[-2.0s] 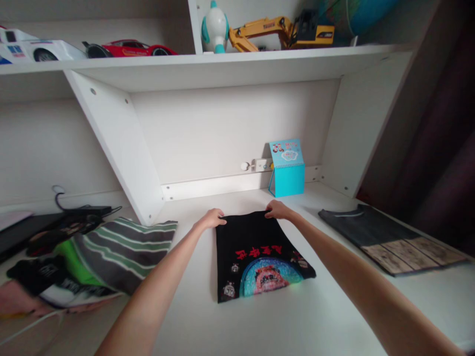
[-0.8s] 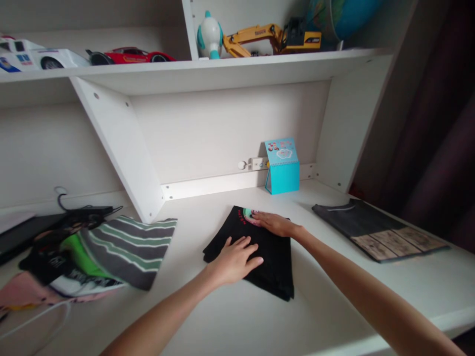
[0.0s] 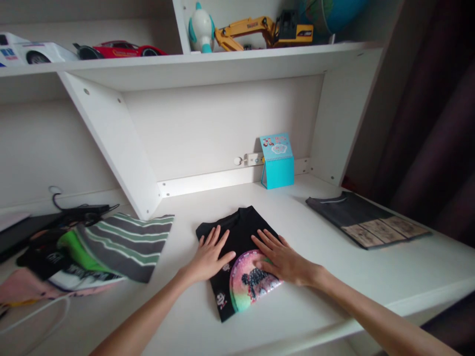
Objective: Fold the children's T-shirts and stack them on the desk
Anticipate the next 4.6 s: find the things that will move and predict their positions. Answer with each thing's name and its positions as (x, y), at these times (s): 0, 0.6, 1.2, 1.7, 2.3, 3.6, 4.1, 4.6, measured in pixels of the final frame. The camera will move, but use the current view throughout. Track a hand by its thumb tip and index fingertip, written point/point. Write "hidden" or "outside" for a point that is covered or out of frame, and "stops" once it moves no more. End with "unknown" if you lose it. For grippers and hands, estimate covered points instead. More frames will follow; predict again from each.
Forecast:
black T-shirt with sequin print: (243, 257) (260, 273) (260, 273) (256, 274) (286, 270) (325, 234) hidden hidden
gray T-shirt with beige print: (362, 220) (364, 217) (321, 231) (321, 231) (321, 231) hidden hidden hidden
left hand: (234, 252)/(228, 231) (219, 274)/(223, 256) (219, 265)/(219, 251) (219, 261)/(220, 245) (243, 259)/(231, 221) (300, 245)/(290, 220) (159, 222)/(159, 216) (121, 219)/(117, 223)
right hand: (255, 264)/(251, 237) (321, 231)/(322, 216) (295, 249)/(287, 242) (279, 250)/(282, 242) (302, 236)/(291, 221) (325, 220)/(318, 211) unknown

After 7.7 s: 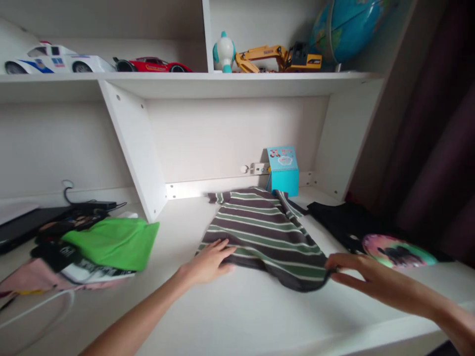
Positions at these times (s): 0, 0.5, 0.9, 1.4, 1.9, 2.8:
green and gray striped T-shirt: (260, 235) (256, 281) (251, 262) (250, 259) stops
left hand: (234, 269)/(238, 249) (227, 250)/(231, 239) (224, 231)/(216, 219) (226, 222)/(220, 213) unknown
right hand: (332, 276)/(322, 271) (297, 224)/(291, 229) unknown

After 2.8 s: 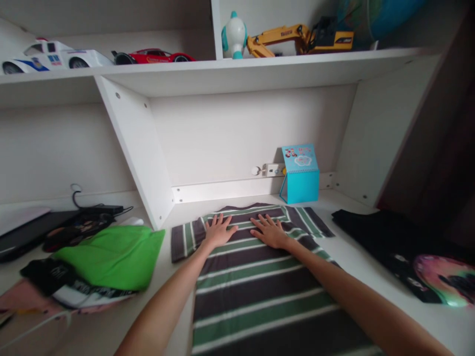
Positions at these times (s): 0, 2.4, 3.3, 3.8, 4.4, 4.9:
green and gray striped T-shirt: (263, 277) (294, 286) (275, 292) (273, 292) (285, 294) (276, 299)
right hand: (252, 232)/(252, 220) outside (252, 220)/(249, 218) (231, 231)/(235, 220) unknown

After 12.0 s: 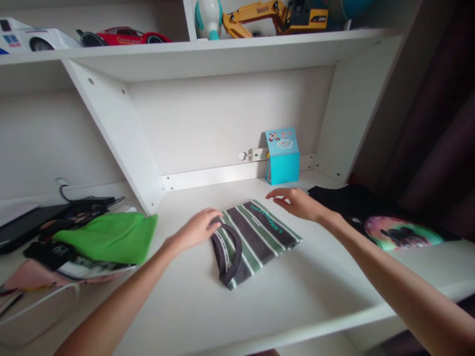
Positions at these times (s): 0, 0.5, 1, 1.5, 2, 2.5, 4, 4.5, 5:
green and gray striped T-shirt: (252, 237) (257, 234) (264, 234) (268, 232) (268, 230) (272, 232) hidden (373, 220) (373, 220)
bright green T-shirt: (111, 237) (111, 237) (111, 237) (111, 237) (111, 237) (111, 237) (111, 237) (113, 242) (260, 221)
left hand: (219, 228)/(226, 221) (212, 224)/(218, 220) (226, 209)/(223, 207) (229, 207)/(227, 205) (232, 209)/(227, 198) (237, 226)/(234, 215) (169, 208)/(168, 203) (133, 206)/(134, 213) (258, 253)/(267, 235)
right hand: (272, 205)/(265, 204) (281, 240)/(281, 245) (270, 200)/(270, 197) (271, 200)/(271, 198) (269, 207)/(269, 196) (283, 220)/(286, 219) unknown

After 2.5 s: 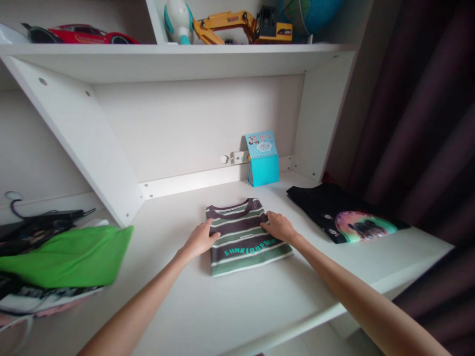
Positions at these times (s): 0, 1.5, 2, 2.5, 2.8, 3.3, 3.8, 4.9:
green and gray striped T-shirt: (245, 238) hidden (332, 220) stops
bright green T-shirt: (74, 255) (74, 255) (68, 266) (234, 228) (240, 221) (220, 183) (251, 251) (228, 262)
left hand: (218, 233)/(215, 222) (143, 220)/(142, 215) (98, 222)/(97, 229) (232, 262)/(241, 242) (228, 240)/(245, 219) (185, 159)/(188, 160) (160, 134)/(159, 138) (199, 225)/(191, 215)

